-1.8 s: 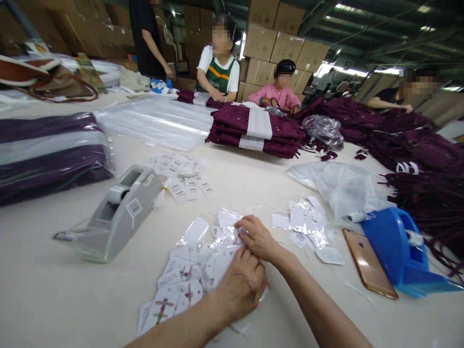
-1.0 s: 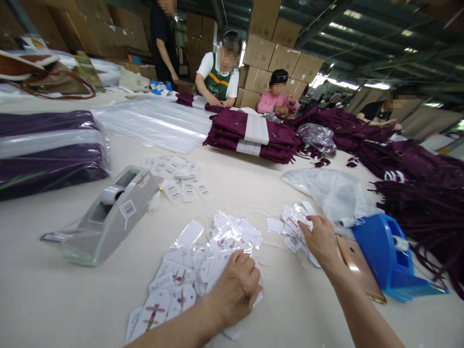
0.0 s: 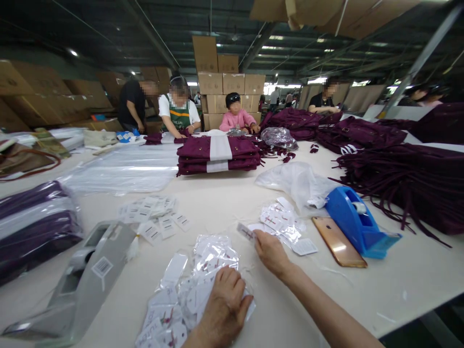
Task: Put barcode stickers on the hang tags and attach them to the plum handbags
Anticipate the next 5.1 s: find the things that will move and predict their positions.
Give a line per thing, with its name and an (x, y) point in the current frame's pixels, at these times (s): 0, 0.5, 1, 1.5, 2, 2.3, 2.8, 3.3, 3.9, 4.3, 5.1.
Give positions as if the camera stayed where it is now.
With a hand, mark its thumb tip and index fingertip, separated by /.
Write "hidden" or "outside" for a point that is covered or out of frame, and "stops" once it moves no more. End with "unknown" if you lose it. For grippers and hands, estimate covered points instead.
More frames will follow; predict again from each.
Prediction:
large bunch of sleeved hang tags: (199, 282) (201, 282) (200, 295) (197, 294) (205, 293) (204, 291) (207, 291) (203, 281) (207, 274) (205, 280) (201, 277)
left hand: (246, 294)/(247, 296) (234, 279)/(236, 272) (125, 282)/(140, 265) outside/(170, 300) outside/(171, 302) outside/(172, 303) outside/(156, 311) (218, 318)/(189, 274) (200, 262)/(184, 246) (210, 239)/(197, 225) (214, 247)/(210, 247)
right hand: (259, 238)/(252, 238) (246, 283)/(243, 267) (233, 303)/(232, 279) (218, 304)/(217, 297) (267, 242)/(275, 238) (246, 319)/(244, 303) (274, 255)/(277, 245) (215, 266)/(222, 245) (210, 307)/(219, 258) (213, 304)/(229, 247) (205, 295)/(225, 251)

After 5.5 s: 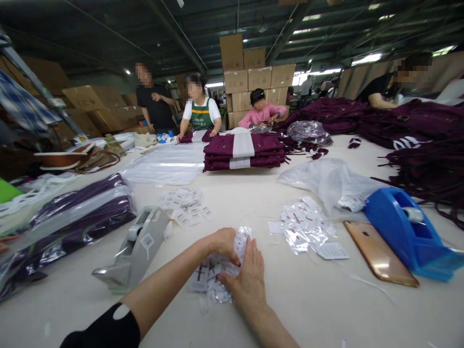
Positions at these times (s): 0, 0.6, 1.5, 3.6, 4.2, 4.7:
large bunch of sleeved hang tags: (221, 266) (224, 265) (271, 244) (211, 279) (220, 272) (224, 280)
left hand: (238, 265)/(237, 246) (243, 266)/(241, 252) (281, 243)/(276, 228) (192, 301)/(187, 265) (211, 295)/(206, 258) (212, 291)/(210, 257)
right hand: (226, 273)/(248, 239) (228, 269)/(250, 238) (275, 236)/(271, 229) unknown

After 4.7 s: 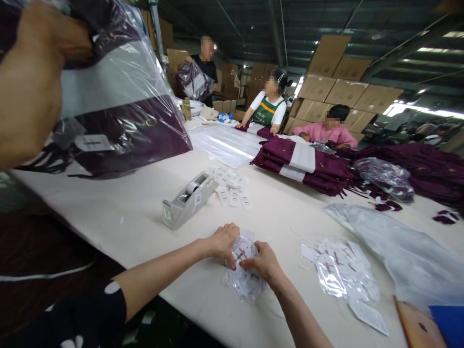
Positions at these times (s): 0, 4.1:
left hand: (233, 267)/(238, 239) (411, 264)/(424, 238)
right hand: (243, 265)/(250, 256) (407, 269)/(406, 263)

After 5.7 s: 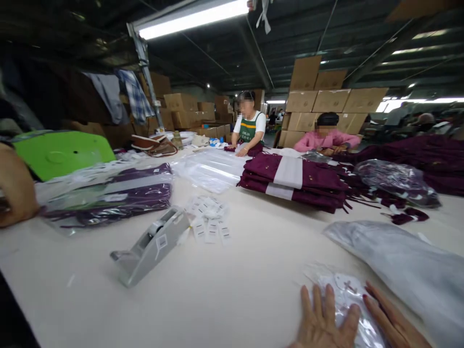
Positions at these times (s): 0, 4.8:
small bunch of sleeved hang tags: (344, 302) (174, 309)
left hand: outside/(355, 305) outside/(143, 337)

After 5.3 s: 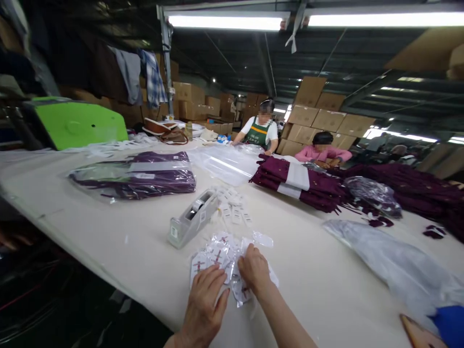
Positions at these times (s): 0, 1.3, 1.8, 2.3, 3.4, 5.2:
small bunch of sleeved hang tags: (231, 266) (222, 261) stops
white hang tag with cross logo: hidden (276, 261) (313, 305) (321, 309) (333, 329) hidden
left hand: (222, 288)/(228, 277) (273, 264)/(273, 266) (319, 321)/(309, 332) (325, 313)/(314, 319) (310, 316)/(311, 325) (373, 332)/(368, 312)

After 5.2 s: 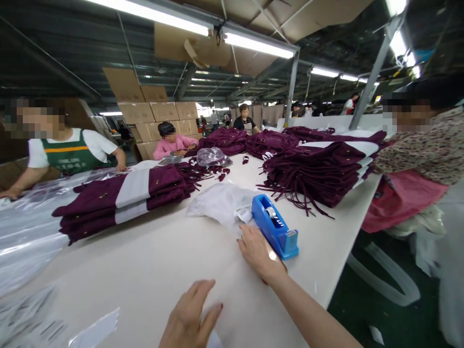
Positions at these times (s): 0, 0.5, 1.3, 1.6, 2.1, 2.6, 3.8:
strip of barcode stickers: hidden (245, 211) hidden hidden (218, 321) outside outside
translucent white plastic bag: (221, 203) (225, 200) (223, 200) (222, 204) (217, 212) stops
left hand: (216, 304)/(213, 283) (224, 216)/(223, 209) (221, 217)/(220, 210) (231, 230)/(222, 225) (224, 343)/(229, 340) outside outside
right hand: (243, 239)/(238, 229) (247, 226)/(239, 221) (240, 216)/(243, 213) (264, 224)/(260, 225) outside/(223, 343) outside (232, 343)/(241, 346)

